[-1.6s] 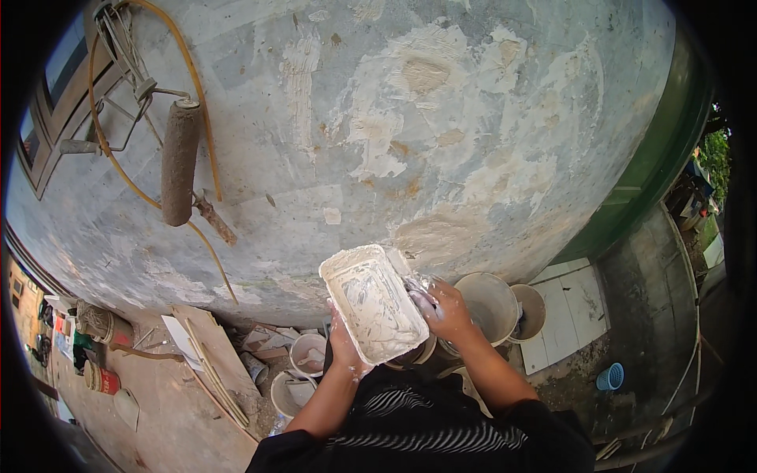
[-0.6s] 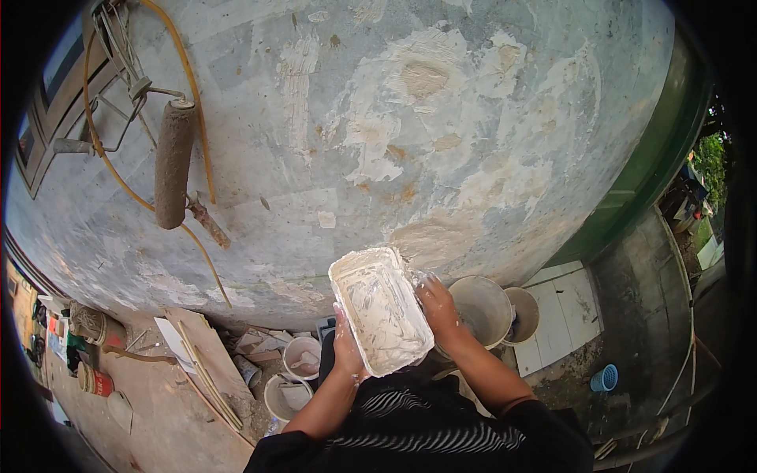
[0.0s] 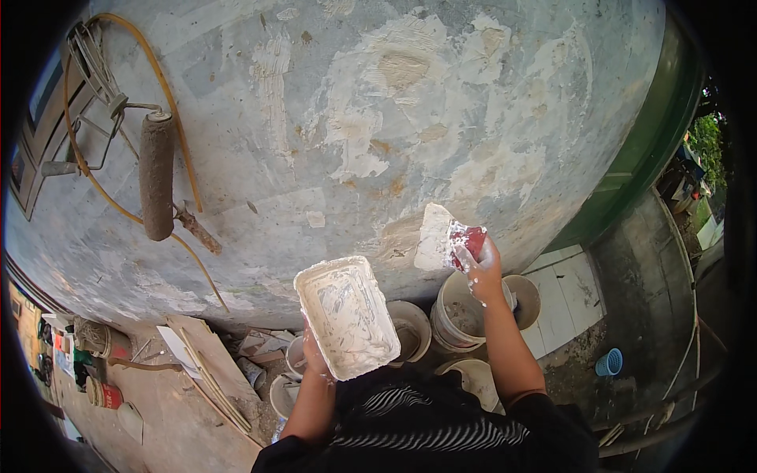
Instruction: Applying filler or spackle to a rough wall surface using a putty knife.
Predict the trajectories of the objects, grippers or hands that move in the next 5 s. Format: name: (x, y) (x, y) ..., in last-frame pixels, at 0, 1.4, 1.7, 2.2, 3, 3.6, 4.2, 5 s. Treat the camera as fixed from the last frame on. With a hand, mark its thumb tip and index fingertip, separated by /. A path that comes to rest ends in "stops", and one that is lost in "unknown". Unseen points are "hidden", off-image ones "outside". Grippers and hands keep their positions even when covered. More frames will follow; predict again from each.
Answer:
white rectangular filler tub: (347, 317) (365, 328) (352, 324) (359, 328) (322, 324) (312, 342) stops
red-handled putty knife: (447, 240) (413, 280) (416, 258) (399, 259) (450, 268) (393, 277) stops
left hand: (305, 317)/(329, 303) (323, 317)/(360, 304) (326, 314)/(372, 303) (333, 310)/(382, 303) (295, 329)/(324, 305) (288, 341)/(314, 323) (291, 337)/(317, 321) unknown
right hand: (457, 248)/(458, 237) (424, 273)/(399, 241) (424, 249)/(407, 221) (408, 251)/(398, 225) (460, 265)/(455, 257) (396, 284)/(399, 278) (389, 281)/(398, 277) (379, 281)/(385, 279)

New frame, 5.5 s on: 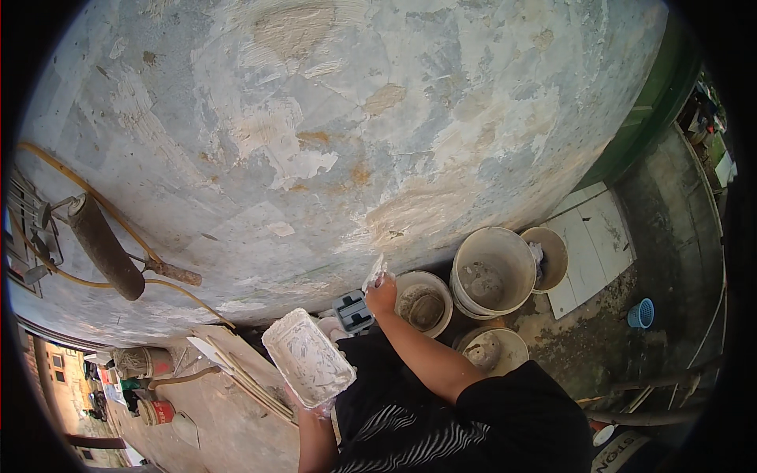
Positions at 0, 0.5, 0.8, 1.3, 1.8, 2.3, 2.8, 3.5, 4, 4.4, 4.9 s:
white rectangular filler tub: (309, 357) (308, 358) (307, 360) (308, 348) (320, 323) (309, 323) (303, 322) (288, 330) (292, 329) (307, 331) (298, 336)
red-handled putty knife: (376, 273) (354, 271) (392, 261) (384, 286) (397, 283) (358, 326) (350, 332) (350, 332) (352, 336) (349, 340) (387, 301)
left hand: (280, 364)/(304, 340) (279, 364)/(305, 337) (280, 365)/(307, 337) (281, 354)/(301, 330) (283, 338)/(300, 309) (278, 350)/(290, 315) (278, 350)/(283, 318) (270, 368)/(267, 326) (298, 373)/(281, 331) (300, 362)/(294, 323) (268, 352)/(281, 319)
right hand: (374, 281)/(382, 271) (355, 282)/(359, 278) (380, 262)/(380, 263) (391, 291)/(386, 287) (414, 288)/(411, 277) (379, 334)/(378, 323) (371, 348)/(372, 328) (367, 345)/(366, 334) (368, 340)/(358, 333) (367, 340)/(355, 334) (409, 307)/(397, 297)

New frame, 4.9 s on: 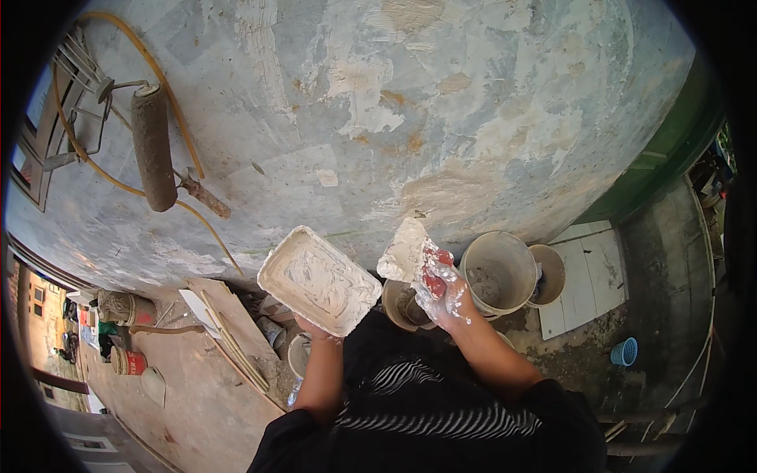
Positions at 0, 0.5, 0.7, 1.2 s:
red-handled putty knife: (416, 257) (443, 261) (442, 257) (431, 230)
left hand: (285, 293)/(307, 262) (288, 292)/(310, 263) (291, 297)/(312, 270) (285, 304)/(305, 280)
right hand: (436, 264)/(425, 255) (453, 266)/(448, 265) (451, 260)/(444, 257) (440, 225)/(434, 223)

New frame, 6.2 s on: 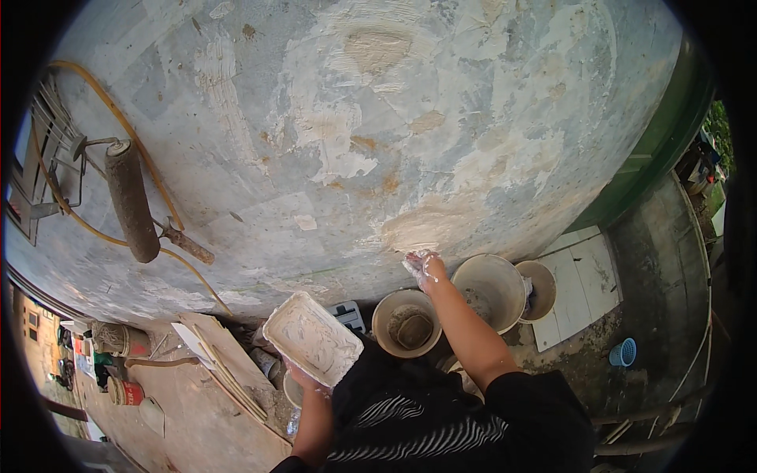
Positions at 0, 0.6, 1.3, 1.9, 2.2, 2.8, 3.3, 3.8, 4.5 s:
white rectangular filler tub: hidden (318, 325) (335, 315) (325, 320) (323, 319) (316, 314) (315, 310) (307, 317) (313, 360)
red-handled putty knife: (418, 258) (491, 238) (417, 302) (387, 328) (382, 334) (383, 319) (378, 316) (371, 334) (372, 338)
right hand: (422, 251)/(415, 250) (500, 248)/(498, 242) (429, 323)/(435, 301) (408, 343)/(413, 322) (402, 344)/(395, 326) (403, 333)/(408, 305) (400, 334)/(404, 306) (392, 345)/(397, 317) (384, 347)/(379, 333)

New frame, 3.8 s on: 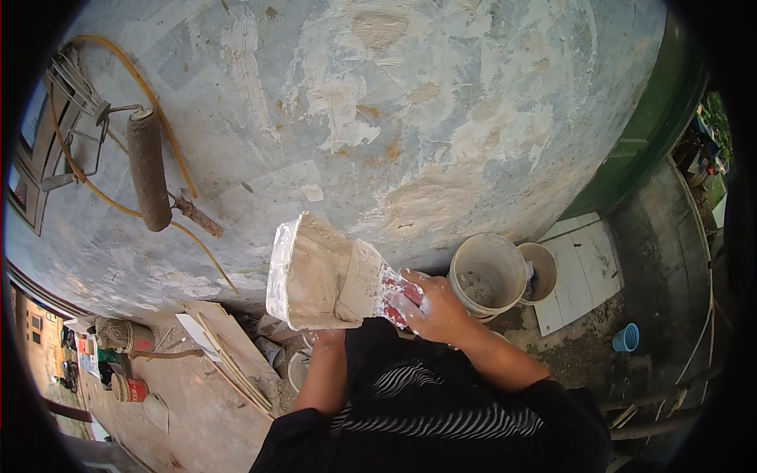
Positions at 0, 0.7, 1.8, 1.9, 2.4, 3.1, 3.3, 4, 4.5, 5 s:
white rectangular filler tub: (315, 274) (321, 315) (306, 309) (307, 310) (311, 305) (313, 303) (314, 302) (316, 307) stops
red-handled putty knife: (377, 287) (378, 293) (422, 240) (421, 236) (429, 245) (420, 246) (427, 231) (431, 242) (431, 250) (430, 231)
left hand: (297, 294)/(311, 255) (309, 296)/(305, 261) (280, 325)/(286, 300) stops
right hand: (398, 297)/(402, 272) (391, 301)/(385, 289) (433, 236)/(425, 234) (431, 228)/(423, 227) (438, 241)/(431, 240) (430, 237)/(422, 237) (434, 231)/(427, 230) (439, 239)/(431, 237) (436, 246)/(430, 245) (434, 231)/(430, 230)

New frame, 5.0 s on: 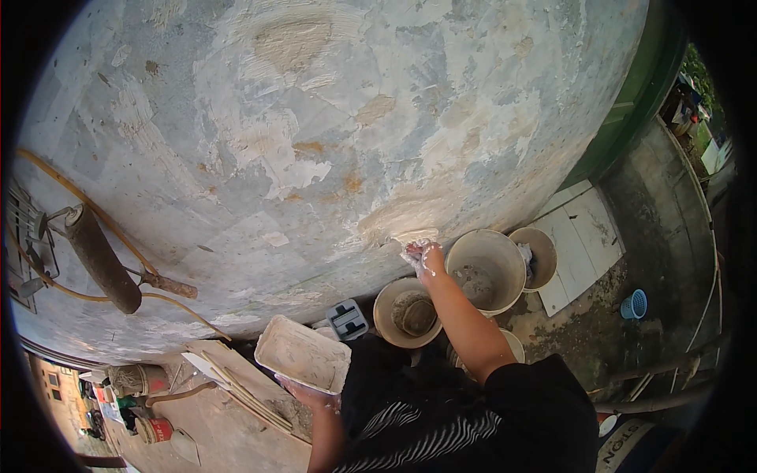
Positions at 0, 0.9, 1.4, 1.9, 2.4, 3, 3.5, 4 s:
white rectangular filler tub: (303, 355) (310, 337) (322, 338) (315, 337) (315, 336) (320, 330) (304, 326) (308, 314)
red-handled putty knife: (415, 242) (473, 249) (395, 313) (378, 332) (364, 345) (370, 335) (363, 330) (364, 327)
left hand: (280, 373)/(280, 350) (279, 359)/(290, 326) (281, 373)/(292, 333) (274, 363)/(295, 327) (275, 363)/(293, 328) (291, 362)/(307, 321) (306, 354)/(294, 315) (308, 355)/(293, 325)
right hand: (420, 242)/(415, 241) (476, 265)/(476, 250) (412, 331)/(409, 322) (400, 348)/(400, 333) (389, 358)/(389, 345) (389, 349)/(381, 334) (381, 341)/(375, 338) (381, 326)/(375, 317)

